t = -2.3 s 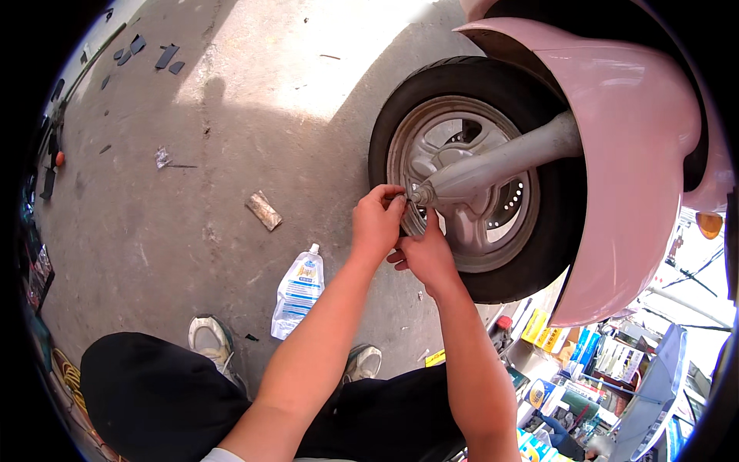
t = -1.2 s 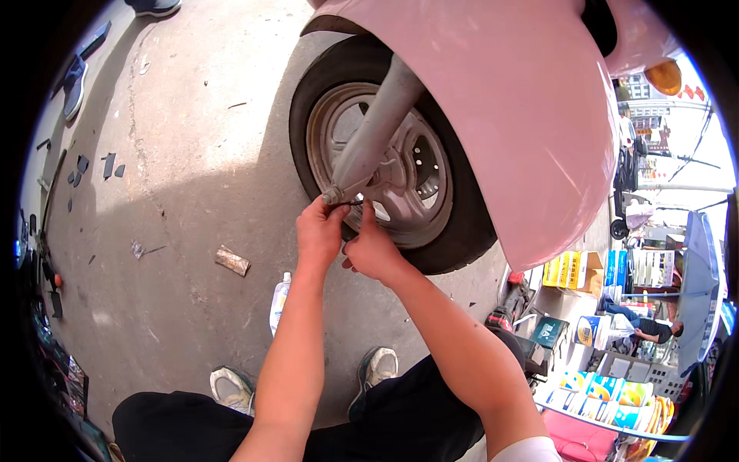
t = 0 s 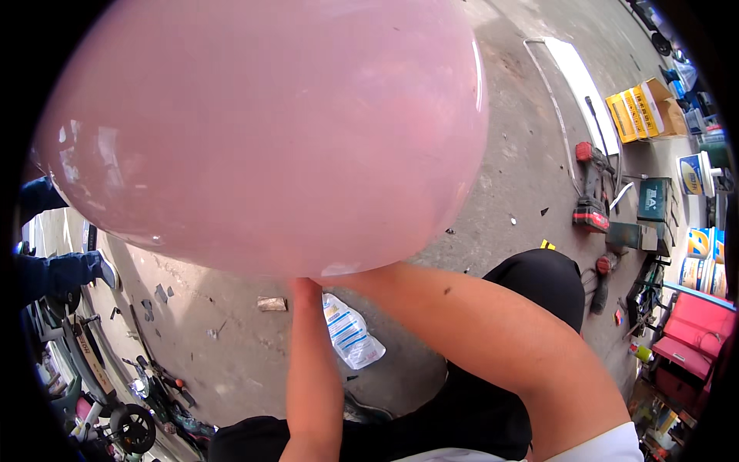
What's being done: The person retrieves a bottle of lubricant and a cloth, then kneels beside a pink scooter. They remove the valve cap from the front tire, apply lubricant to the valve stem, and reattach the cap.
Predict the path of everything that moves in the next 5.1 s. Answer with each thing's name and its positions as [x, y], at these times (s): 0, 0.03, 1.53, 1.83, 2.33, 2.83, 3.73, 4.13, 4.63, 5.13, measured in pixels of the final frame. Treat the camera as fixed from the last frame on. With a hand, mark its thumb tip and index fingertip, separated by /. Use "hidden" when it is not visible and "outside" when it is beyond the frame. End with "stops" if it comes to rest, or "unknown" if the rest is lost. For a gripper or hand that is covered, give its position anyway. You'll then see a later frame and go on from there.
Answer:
left hand: [292, 238]/[289, 224] [293, 234]/[290, 222] [318, 201]/[328, 196] [310, 199]/[328, 196] [315, 199]/[325, 200] [312, 203]/[321, 203] [303, 204]/[318, 201] [306, 203]/[319, 202] [310, 204]/[327, 200] [317, 198]/[329, 191]
right hand: [292, 238]/[293, 229] [296, 237]/[295, 227] [340, 245]/[340, 177] [336, 243]/[340, 178] [341, 244]/[340, 179] [334, 256]/[335, 184] [331, 237]/[329, 184] [334, 232]/[333, 180] [346, 232]/[344, 179] [349, 228]/[346, 177]

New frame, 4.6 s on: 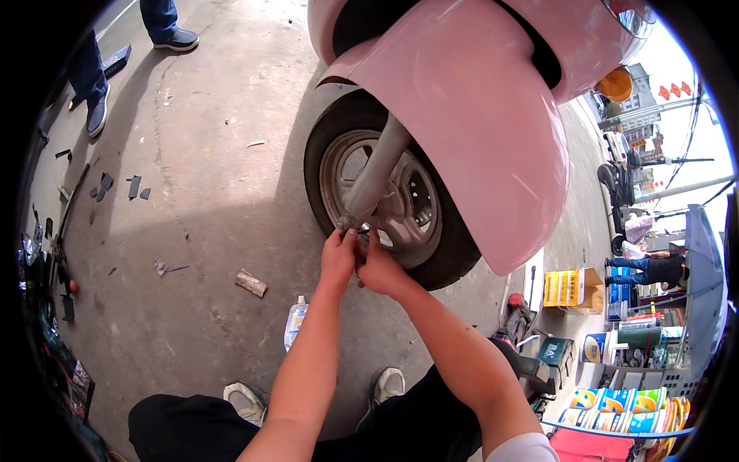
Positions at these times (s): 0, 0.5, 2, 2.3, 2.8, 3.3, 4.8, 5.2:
left hand: [353, 228]/[364, 235] [364, 228]/[369, 229] [363, 230]/[364, 234] [361, 228]/[364, 237] [364, 226]/[363, 233] [361, 226]/[362, 229] [292, 231]/[301, 224] [261, 231]/[271, 224]
right hand: [357, 265]/[376, 228] [360, 264]/[378, 228] [361, 264]/[377, 226] [362, 265]/[378, 226] [366, 270]/[379, 226] [365, 270]/[371, 231] [338, 275]/[341, 270] [332, 273]/[336, 269]

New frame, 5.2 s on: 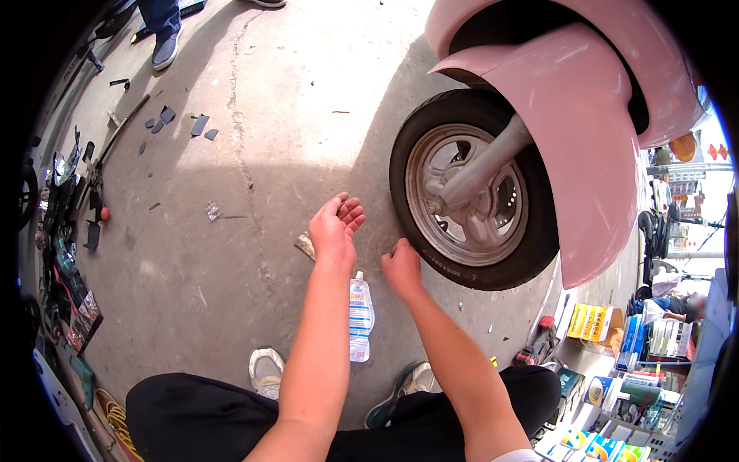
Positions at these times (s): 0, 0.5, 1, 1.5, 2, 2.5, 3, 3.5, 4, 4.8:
white and blue spouted pouch: [360, 318] [360, 318] [360, 318] [360, 318] [360, 318] [360, 318] [360, 318] [348, 321] [567, 307] [548, 292]
small metal valve core tool: hidden hidden [415, 250] [409, 256] [409, 254] [419, 242] [317, 244] [268, 245] stops
tiny metal valve core: hidden [454, 261] [464, 270] [460, 278] [456, 273] hidden hidden hidden hidden hidden
small white pouch cap: [359, 275] [359, 275] [359, 275] [359, 275] [359, 275] [359, 275] [359, 275] [356, 272] [454, 268] [484, 264]
left hand: [334, 198]/[344, 193] [450, 261]/[450, 251] [449, 276]/[449, 259] [450, 280]/[448, 270] [442, 275]/[443, 263] [431, 261]/[432, 252] [273, 239]/[270, 236] [258, 270]/[259, 253] [425, 395]/[410, 375] [425, 378]/[416, 356]
right hand: [390, 256]/[395, 253] [455, 271]/[462, 262] [468, 283]/[469, 264] [460, 290]/[466, 274] [465, 281]/[471, 272] [454, 264]/[454, 274] [376, 296]/[385, 287] [342, 330]/[343, 320] [428, 308]/[411, 305] [439, 319]/[434, 299]

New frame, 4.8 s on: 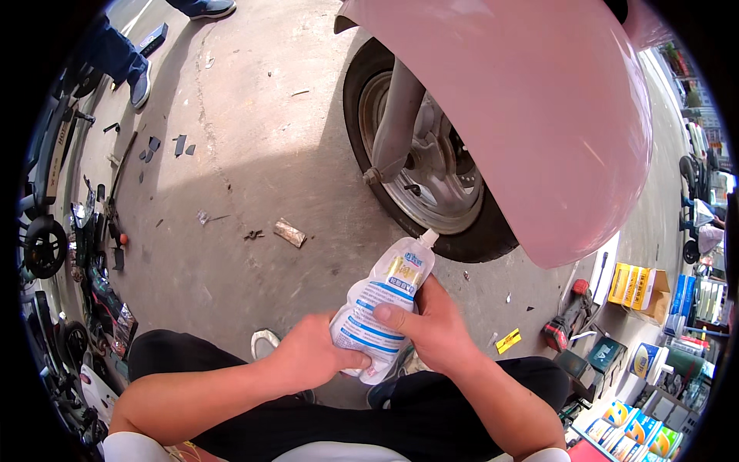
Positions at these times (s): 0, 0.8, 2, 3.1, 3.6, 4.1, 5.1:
white and blue spouted pouch: [383, 310] [368, 355] outside [169, 317] [205, 402] [194, 358] [362, 244]
small white pouch cap: [430, 237] [274, 280] hidden hidden [350, 345] [341, 332] hidden
left hand: [373, 370]/[372, 343] [296, 374]/[313, 347] [330, 426]/[345, 410] [351, 366]/[326, 354] [353, 370]/[328, 362] [337, 350]/[324, 333] [381, 211]/[375, 203]
right hand: [377, 306]/[387, 280] [342, 308]/[325, 317] [326, 409]/[351, 394] [349, 336]/[376, 341] [353, 348]/[372, 341] [365, 330]/[350, 316] [384, 224]/[344, 208]

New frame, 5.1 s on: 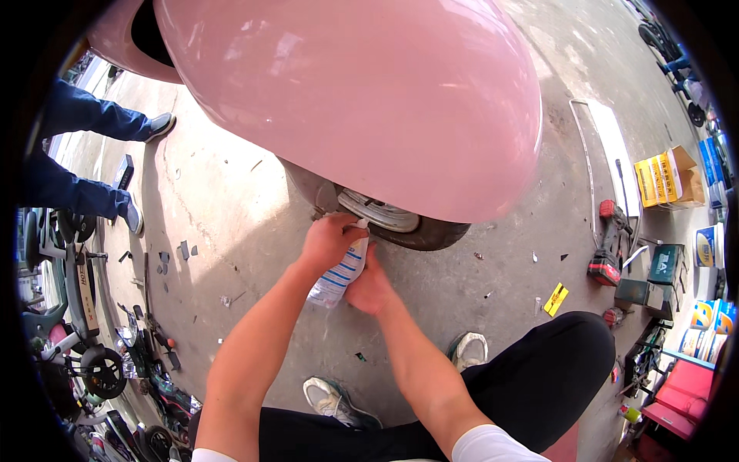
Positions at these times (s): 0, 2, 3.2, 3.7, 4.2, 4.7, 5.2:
white and blue spouted pouch: [339, 271] [332, 279] [373, 265] [379, 261] [382, 260] [396, 254] [401, 250]
left hand: [362, 233]/[356, 228] [353, 233]/[357, 238] [382, 221]/[387, 226] [389, 223]/[392, 224] [387, 226]/[393, 220] [395, 214]/[399, 215] [390, 212]/[395, 214]
right hand: [375, 243]/[335, 245] [334, 258]/[326, 252] [364, 244]/[356, 240] [368, 242]/[357, 239] [371, 240]/[361, 234] [378, 235]/[366, 233] [389, 230]/[373, 229]

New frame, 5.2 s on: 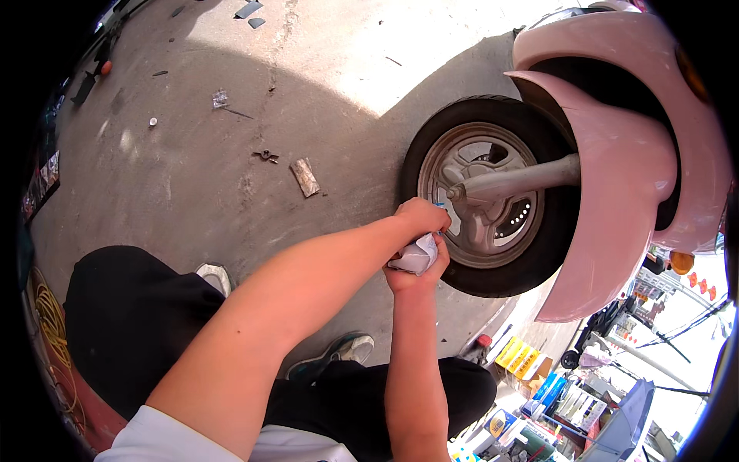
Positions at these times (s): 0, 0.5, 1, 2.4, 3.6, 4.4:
white and blue spouted pouch: [417, 253] [416, 254] [407, 251] [410, 253] [406, 249] [388, 236]
left hand: [442, 228]/[433, 227] [440, 228]/[430, 227] [433, 226]/[424, 226] [432, 226]/[424, 223] [430, 228]/[422, 223] [423, 217]/[417, 221]
right hand: [434, 237]/[418, 220] [432, 238]/[417, 220] [428, 235]/[415, 219] [429, 236]/[417, 221] [425, 234]/[417, 221] [416, 223]/[411, 220]

